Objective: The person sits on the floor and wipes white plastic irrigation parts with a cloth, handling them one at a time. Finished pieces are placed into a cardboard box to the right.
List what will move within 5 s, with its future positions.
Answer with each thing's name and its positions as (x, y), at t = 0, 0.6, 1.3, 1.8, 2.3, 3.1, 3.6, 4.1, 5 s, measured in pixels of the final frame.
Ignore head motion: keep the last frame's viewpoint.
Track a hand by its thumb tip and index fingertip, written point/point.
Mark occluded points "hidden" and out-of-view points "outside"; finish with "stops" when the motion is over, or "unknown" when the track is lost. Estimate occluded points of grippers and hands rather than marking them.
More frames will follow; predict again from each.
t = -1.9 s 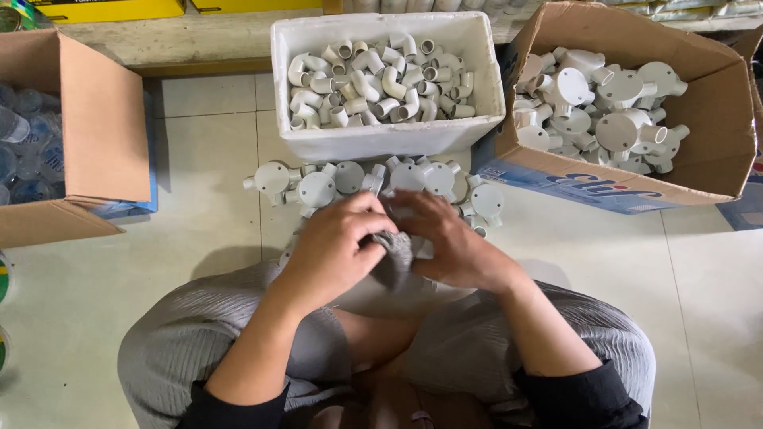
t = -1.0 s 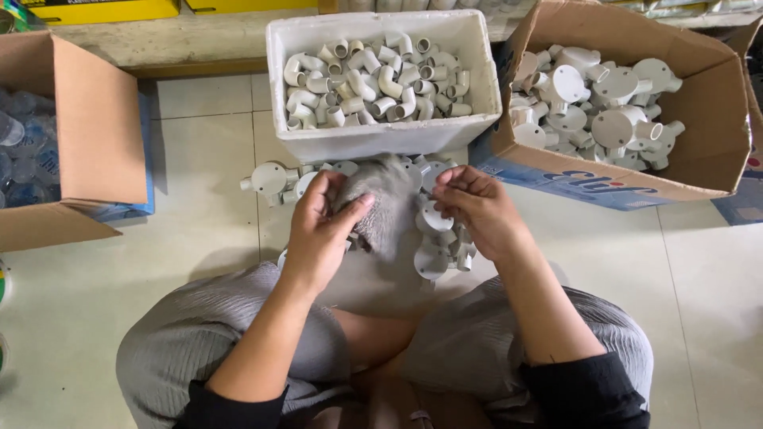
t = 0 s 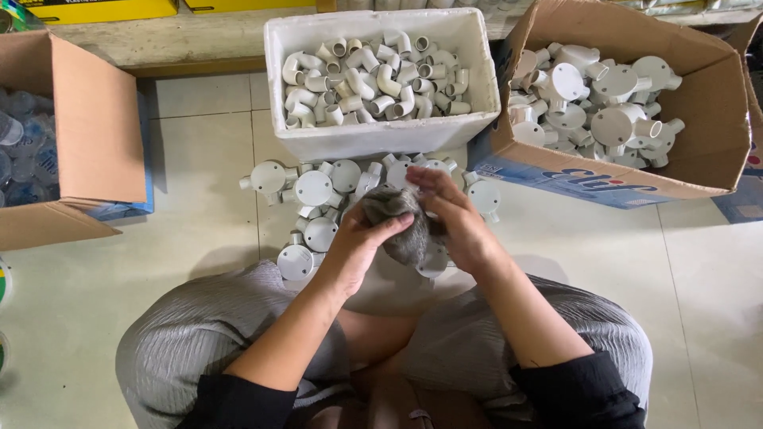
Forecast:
grey cloth: (401, 222) (461, 181) (362, 208) (391, 182) (397, 180) (375, 214) (381, 208) (380, 203) (449, 184)
white round junction box: (368, 181) (367, 189) (374, 207) (381, 225) (377, 208) hidden hidden (362, 213) (369, 202)
left hand: (419, 216)/(408, 196) (385, 208)/(355, 177) (359, 176)/(386, 175) (376, 189)/(392, 198) (361, 179)/(384, 178) (375, 175)/(398, 186) (377, 175)/(397, 185) (352, 170)/(385, 170) (349, 164)/(374, 171)
right hand: (418, 201)/(406, 171) (471, 156)/(449, 164) (358, 242)/(346, 202) (390, 205)/(383, 166) (407, 214)/(391, 180) (375, 230)/(371, 190) (384, 225)/(381, 179) (383, 235)/(376, 195) (437, 183)/(442, 163)

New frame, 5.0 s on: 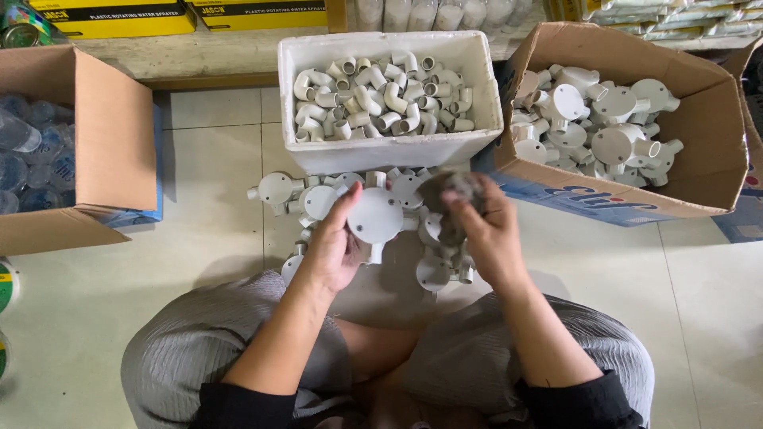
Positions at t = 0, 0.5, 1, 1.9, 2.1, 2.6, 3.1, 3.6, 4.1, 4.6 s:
grey cloth: (453, 200) (402, 203) (409, 206) (420, 227) (408, 217) (430, 223) (443, 206) (389, 224) (424, 196) (434, 201)
white round junction box: (376, 216) (390, 230) (391, 229) (398, 233) (396, 237) (404, 237) (399, 221) (363, 204) (399, 230) (413, 233)
left hand: (357, 179)/(380, 186) (381, 194)/(403, 197) (381, 203)/(403, 199) (384, 216)/(392, 212) (381, 221)/(388, 227) (392, 227)/(394, 221) (402, 214)/(403, 207) (363, 194)/(353, 195) (399, 216)/(412, 228) (438, 240)/(411, 228)
right hand: (441, 199)/(446, 179) (406, 226)/(404, 182) (411, 223)/(410, 182) (421, 203)/(404, 211) (421, 213)/(400, 211) (411, 194)/(410, 210) (445, 176)/(436, 172) (386, 244)/(388, 229) (423, 207)/(410, 168) (420, 201)/(414, 187)

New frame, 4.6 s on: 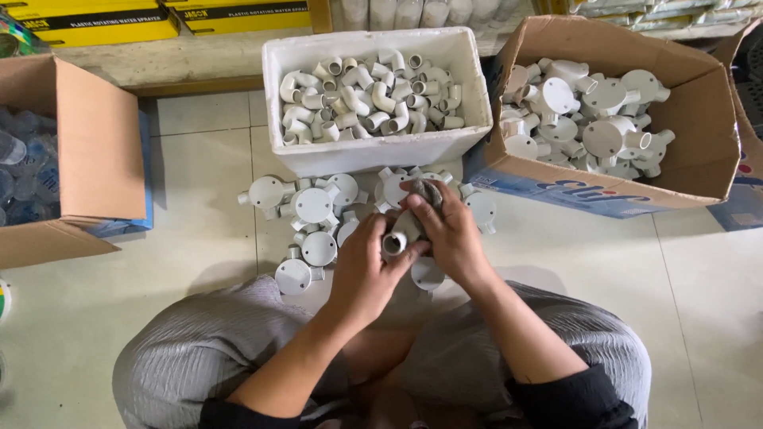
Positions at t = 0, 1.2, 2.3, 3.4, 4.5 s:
grey cloth: (423, 198) (421, 199) (418, 208) (484, 172) (423, 175)
white round junction box: (403, 231) (394, 224) (365, 199) (570, 131) (570, 131)
white round junction box: (426, 273) (426, 273) (426, 273) (421, 262) (402, 223)
left hand: (427, 238)/(401, 226) (405, 244)/(387, 218) (361, 202)/(357, 204) (442, 281)/(409, 245) (372, 189)/(407, 184)
right hand: (409, 199)/(402, 184) (432, 189)/(404, 192) (389, 224)/(402, 208) (525, 173)/(469, 126) (432, 178)/(435, 164)

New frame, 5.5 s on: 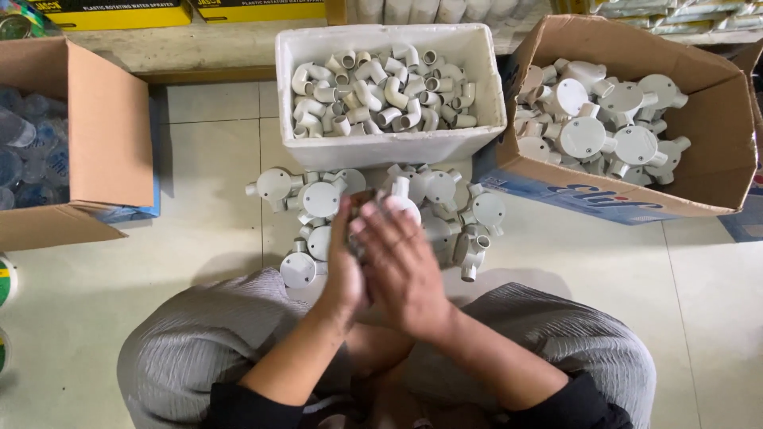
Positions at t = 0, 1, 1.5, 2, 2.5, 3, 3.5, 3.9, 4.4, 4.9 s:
grey cloth: (361, 226) (393, 217) (398, 217) (419, 226) (397, 237) (382, 209) (365, 233) (402, 201) (400, 204) (407, 233)
white round junction box: (401, 212) (378, 227) (372, 228) (393, 243) (376, 231) (386, 224) (397, 216) (386, 233) (380, 223) (389, 231)
left hand: (352, 196)/(386, 191) (344, 196)/(386, 192) (354, 210)/(363, 194) (368, 210)/(367, 193) (368, 191)/(397, 189) (354, 181)/(409, 188) (349, 180)/(394, 179) (370, 194)/(399, 187) (403, 218)/(411, 206) (401, 258)/(399, 222)
right hand: (365, 266)/(355, 227) (394, 248)/(394, 202) (393, 243)/(396, 200) (431, 215)/(418, 202) (387, 258)/(390, 222) (366, 264)/(354, 220) (355, 268)/(349, 231) (406, 226)/(405, 188) (404, 230)/(401, 194) (405, 215)/(395, 208)

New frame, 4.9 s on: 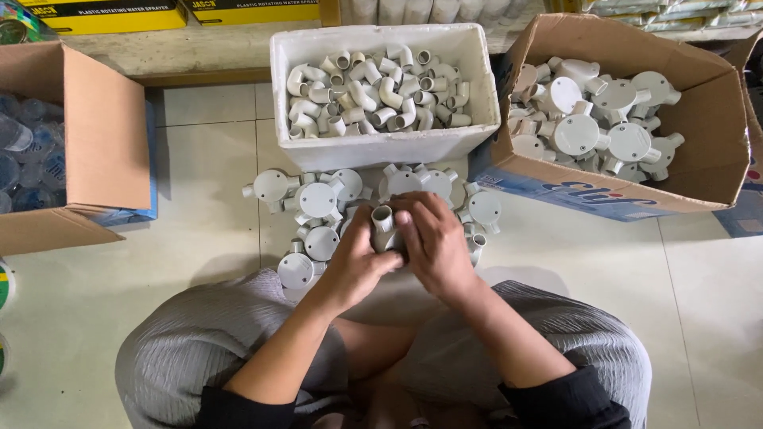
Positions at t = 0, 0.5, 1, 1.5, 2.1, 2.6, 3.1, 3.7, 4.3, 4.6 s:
grey cloth: (402, 232) (446, 232) (412, 224) (392, 210) (436, 206) (418, 190) (437, 208) (360, 236) (508, 159) (582, 154)
white round junction box: (384, 230) (420, 250) (383, 215) (379, 233) (402, 233) (389, 215) (369, 201) (372, 205) (532, 148) (686, 117)
left hand: (397, 257)/(395, 222) (412, 260)/(418, 246) (394, 237)/(381, 208) (406, 240)/(389, 209) (416, 248)/(395, 216) (403, 222)/(394, 202) (376, 203)/(364, 209) (343, 197)/(396, 200) (371, 196)/(416, 215) (461, 268)/(448, 247)
right hand: (400, 214)/(390, 207) (418, 181)/(425, 197) (422, 205)/(405, 179) (409, 232)/(382, 203) (421, 198)/(434, 207) (411, 184)/(403, 177) (447, 175)/(462, 186) (366, 271)/(346, 256) (530, 150)/(539, 140) (583, 136)/(602, 118)

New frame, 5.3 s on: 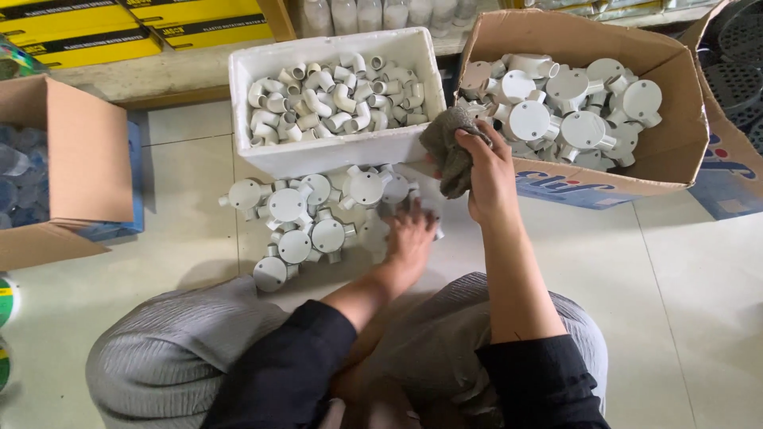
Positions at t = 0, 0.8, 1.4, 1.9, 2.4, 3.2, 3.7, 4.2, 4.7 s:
grey cloth: (453, 148) (439, 155) (337, 205) (351, 188) (356, 184) (317, 217) (304, 215) (311, 199) (359, 202)
white round junction box: (423, 214) (419, 230) (329, 224) (291, 189) (330, 212) hidden hidden hidden (335, 221)
white round junction box: (381, 232) (361, 241) (361, 241) (361, 241) (361, 241) hidden hidden hidden hidden
left hand: (416, 240)/(430, 213) (435, 245)/(420, 211) (304, 192)/(353, 195) (239, 172)/(307, 169) (297, 192)/(326, 181) (312, 183)/(341, 176) (309, 196)/(329, 176) (304, 192)/(334, 179) (363, 241)/(339, 208)
right hand: (460, 133)/(458, 119) (462, 136)/(440, 130) (343, 203)/(338, 172) (359, 201)/(354, 176) (366, 188)/(360, 185) (321, 235)/(304, 202) (308, 236)/(304, 192) (298, 249)/(290, 209) (356, 195)/(348, 184)

